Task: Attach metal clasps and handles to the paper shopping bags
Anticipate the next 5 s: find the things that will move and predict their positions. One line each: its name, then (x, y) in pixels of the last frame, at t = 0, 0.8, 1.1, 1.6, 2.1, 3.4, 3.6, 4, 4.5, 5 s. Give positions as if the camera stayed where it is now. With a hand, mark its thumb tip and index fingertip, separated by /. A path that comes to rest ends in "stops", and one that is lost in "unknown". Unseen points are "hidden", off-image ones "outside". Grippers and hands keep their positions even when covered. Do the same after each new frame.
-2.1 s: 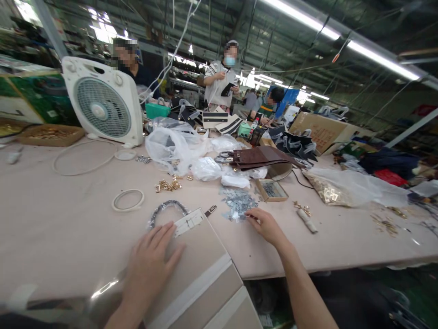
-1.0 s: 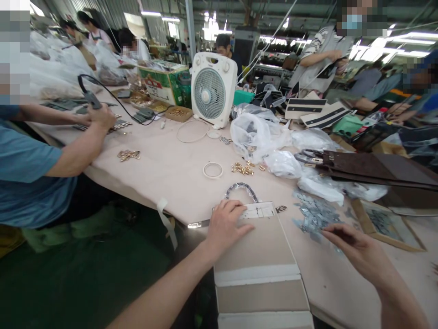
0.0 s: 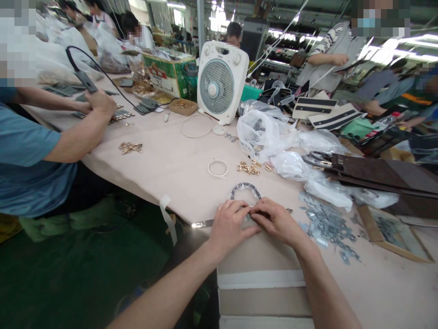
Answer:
narrow metal backing plate: hidden hidden (323, 243) (320, 242) (292, 211) (276, 215) stops
narrow metal backing plate: hidden hidden hidden hidden hidden hidden hidden hidden (302, 208) (321, 206)
left hand: (260, 229)/(255, 211) (261, 223)/(257, 207) (258, 223)/(261, 207) (282, 230)/(274, 216) (281, 224)/(275, 219) (279, 225)/(274, 214) (281, 225)/(276, 212) (280, 225)/(277, 214) (278, 229)/(279, 215) (233, 233)/(232, 215)
right hand: (254, 214)/(250, 218) (345, 241)/(338, 238) (326, 245)/(323, 245) (324, 245)/(321, 244) (296, 212)/(292, 211) (279, 215)/(277, 210) (329, 218)/(321, 211) (347, 228)/(341, 226) (307, 209)/(303, 207) (317, 207)/(320, 204)

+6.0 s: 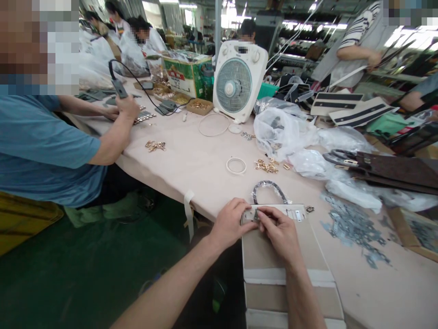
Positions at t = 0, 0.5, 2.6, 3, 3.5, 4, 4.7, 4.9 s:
tape-wrapped pressing tool: hidden hidden hidden (323, 214) (316, 223) (305, 211) (305, 204) (301, 204)
left hand: (258, 225)/(255, 211) (254, 222)/(254, 210) (303, 234)/(301, 222) (303, 234)/(302, 221) (302, 234)/(302, 221) (302, 233)/(300, 218) (304, 234)/(294, 208) (304, 234)/(293, 208)

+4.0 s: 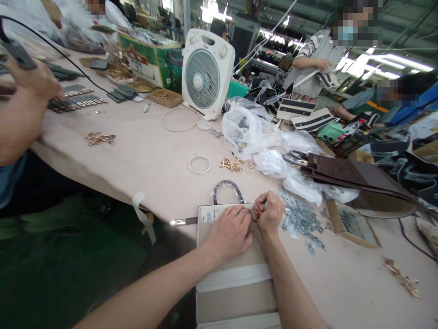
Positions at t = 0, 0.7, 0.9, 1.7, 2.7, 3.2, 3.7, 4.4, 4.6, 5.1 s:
tape-wrapped pressing tool: (261, 209) (261, 202) (258, 203) (269, 211) (251, 221) (244, 222) (236, 215) (239, 205) (238, 204) (251, 212)
left hand: (253, 233)/(253, 217) (255, 234)/(249, 208) (255, 234)/(249, 208) (255, 234)/(248, 208) (231, 221)/(233, 214) (230, 220)/(233, 215) (231, 219)/(232, 216) (231, 221)/(232, 216) (232, 220)/(232, 216) (234, 226)/(232, 216)
right hand: (270, 193)/(262, 204) (273, 180)/(266, 192) (264, 185)/(258, 196) (280, 197)/(274, 209) (270, 208)/(260, 220) (262, 214)/(251, 223) (245, 200)/(236, 212) (249, 183)/(243, 195) (244, 182)/(238, 195) (261, 198)/(253, 210)

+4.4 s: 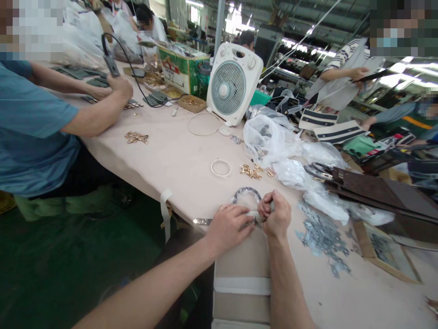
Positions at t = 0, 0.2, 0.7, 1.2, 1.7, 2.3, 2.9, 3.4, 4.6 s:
tape-wrapped pressing tool: (266, 212) (264, 210) (281, 220) (261, 220) (261, 228) (266, 221) (256, 220) (269, 226) (231, 227)
left hand: (254, 227)/(254, 222) (254, 226)/(255, 222) (256, 232)/(254, 222) (256, 232)/(254, 221) (255, 235)/(255, 223) (254, 234)/(253, 218) (255, 235)/(253, 220) (256, 235)/(252, 220) (232, 238)/(234, 218)
right hand: (278, 192)/(269, 203) (271, 190)/(264, 202) (293, 208)/(283, 219) (282, 208)/(275, 221) (275, 217)/(267, 230) (273, 205)/(265, 218) (264, 205)/(258, 220) (274, 216)/(266, 229) (247, 216)/(238, 230)

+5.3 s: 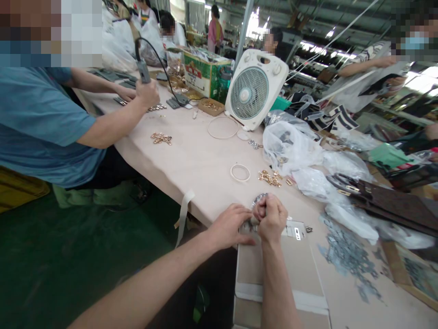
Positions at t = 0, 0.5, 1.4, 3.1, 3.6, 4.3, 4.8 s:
beige bag panel with handle: (278, 281) (278, 281) (278, 288) stops
tape-wrapped pressing tool: (259, 213) (270, 223) (354, 285) hidden outside stops
long strip of beige tape: (183, 215) (183, 215) hidden (200, 230) (267, 282) (268, 283) (261, 263)
left hand: (257, 248)/(259, 223) (257, 249)/(260, 223) (257, 247)/(260, 218) (208, 231)/(207, 237) (283, 299)/(278, 302) (292, 292)/(291, 304) (274, 269)/(273, 274)
right hand: (273, 194)/(264, 206) (284, 208)/(273, 220) (394, 278)/(373, 286) outside/(242, 322) (306, 328)/(301, 298) (297, 296)/(295, 303) (337, 251)/(331, 252)

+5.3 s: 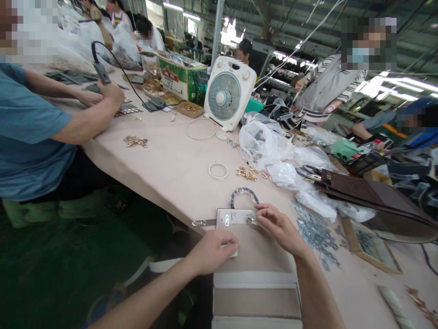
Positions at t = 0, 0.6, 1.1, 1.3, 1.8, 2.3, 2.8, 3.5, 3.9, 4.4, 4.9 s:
long strip of beige tape: (233, 252) (233, 252) (233, 251) (234, 251) (234, 249) (231, 252) (225, 250) (229, 266) stops
small piece of tape: (259, 214) (271, 217) (269, 217) (268, 217) (266, 218) (266, 220) (267, 224) (267, 224) (267, 224) hidden hidden
small piece of tape: hidden hidden hidden hidden hidden hidden hidden hidden (261, 248) (249, 217) (247, 217)
left hand: (237, 247)/(240, 252) (238, 246)/(239, 253) (238, 246)/(239, 252) (238, 246)/(239, 253) (240, 244)/(243, 250) (230, 251)/(237, 223) (224, 256)/(240, 226) (234, 263)/(235, 275) (235, 257)/(233, 267) (230, 259)/(231, 267) (231, 259)/(231, 267)
right hand: (259, 216)/(258, 222) (273, 217)/(274, 224) (270, 216)/(270, 222) (268, 219)/(268, 220) (265, 215)/(264, 211) (269, 229)/(268, 219) (235, 253)/(227, 247) (241, 266)/(239, 271) (265, 246)/(263, 247) (250, 218)/(248, 222) (247, 218)/(247, 220)

